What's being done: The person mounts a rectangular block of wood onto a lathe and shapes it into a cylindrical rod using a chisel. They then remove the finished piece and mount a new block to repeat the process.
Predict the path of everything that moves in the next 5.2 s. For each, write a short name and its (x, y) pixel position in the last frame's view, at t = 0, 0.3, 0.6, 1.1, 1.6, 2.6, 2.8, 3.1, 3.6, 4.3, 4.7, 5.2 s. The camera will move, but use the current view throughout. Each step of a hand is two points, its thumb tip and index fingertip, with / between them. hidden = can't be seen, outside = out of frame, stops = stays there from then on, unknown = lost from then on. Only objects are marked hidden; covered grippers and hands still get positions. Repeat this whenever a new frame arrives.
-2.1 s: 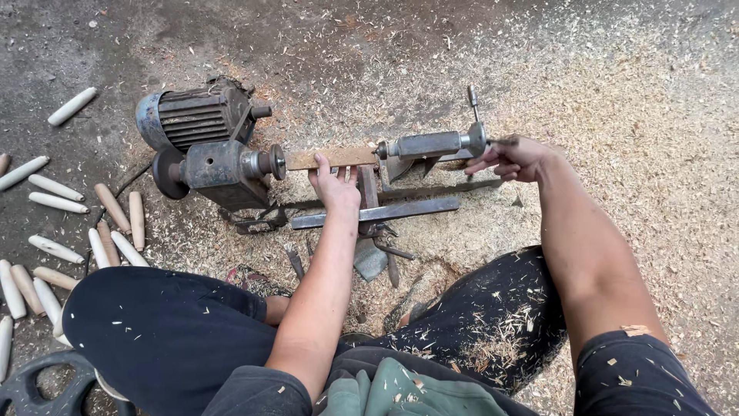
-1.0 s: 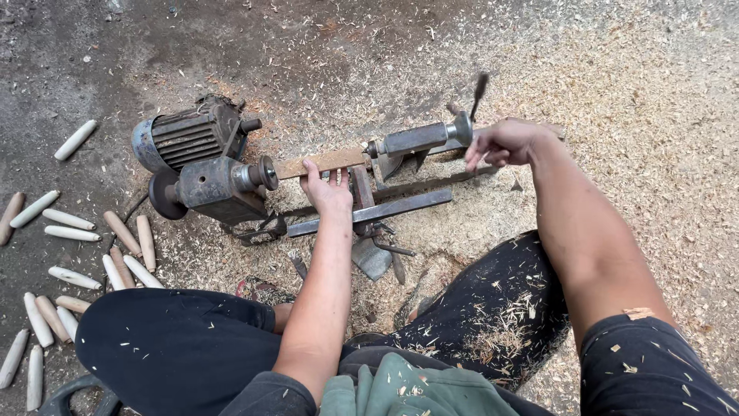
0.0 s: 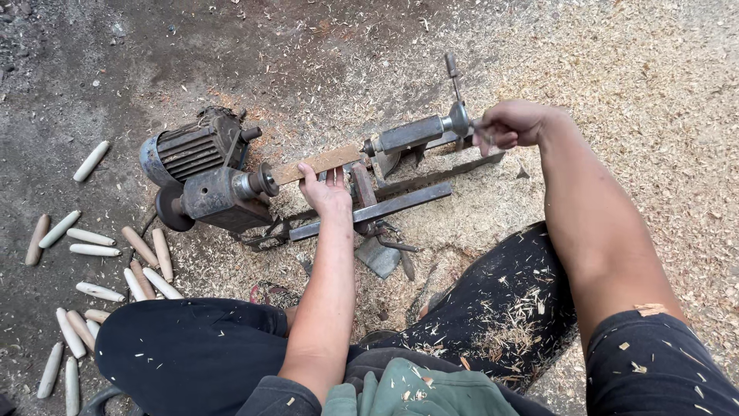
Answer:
three-spoke metal tailstock handwheel: (461, 118) (459, 115) (462, 120) (463, 116) (463, 114) (468, 112) (474, 113) (471, 111) (480, 123) (478, 114) stops
left hand: (298, 164)/(302, 167) (295, 165)/(301, 168) (298, 164)/(302, 168) (300, 164)/(305, 168) (301, 164)/(306, 168) (307, 158)/(319, 158) (310, 159)/(324, 157) (376, 162)/(380, 159) (457, 149)/(440, 124) (455, 137)/(437, 112) stops
right hand: (471, 115)/(468, 135) (482, 78)/(465, 104) (485, 78)/(463, 101) (495, 67)/(481, 70) (473, 87)/(466, 115) (498, 46)/(480, 47) (477, 97)/(468, 122) (499, 97)/(483, 120) (467, 88)/(454, 99) (453, 39)/(460, 47) (475, 118)/(474, 141) (448, 44)/(449, 47)

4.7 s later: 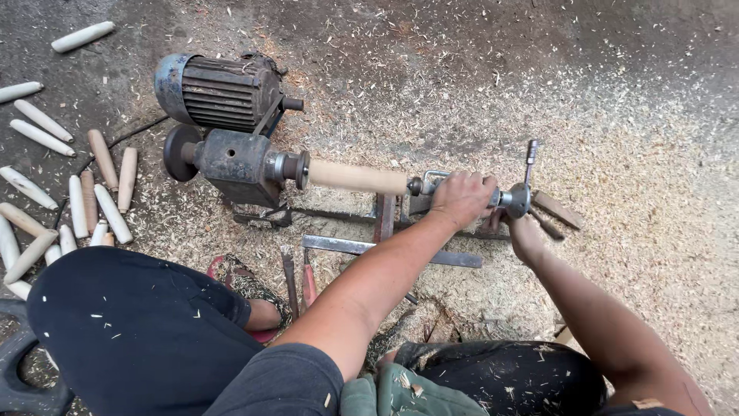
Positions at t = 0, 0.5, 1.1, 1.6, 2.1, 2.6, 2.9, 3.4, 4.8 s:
three-spoke metal tailstock handwheel: (518, 200) (517, 198) (517, 194) (522, 203) (521, 199) (532, 204) (525, 206) (522, 200) (533, 211)
right hand: (509, 201)/(496, 217) (519, 119)/(517, 120) (569, 202)/(565, 194) (495, 171)/(485, 185) (561, 176)/(568, 193) (478, 168)/(480, 178) (512, 210)/(509, 231) (547, 147)/(554, 166) (503, 140)/(508, 150)

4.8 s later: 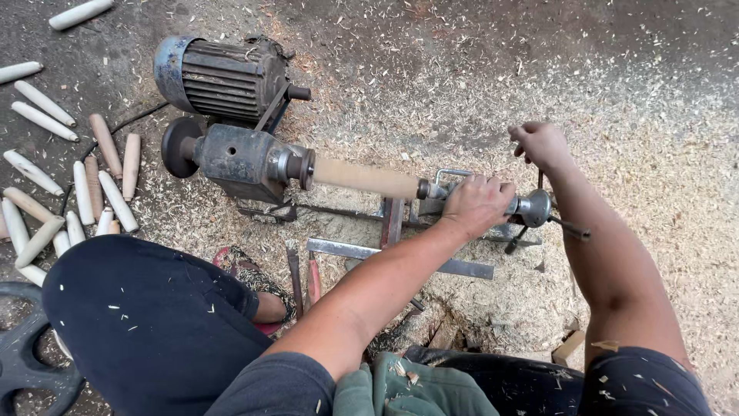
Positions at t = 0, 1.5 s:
right hand: (511, 133)/(516, 144) (521, 160)/(504, 174)

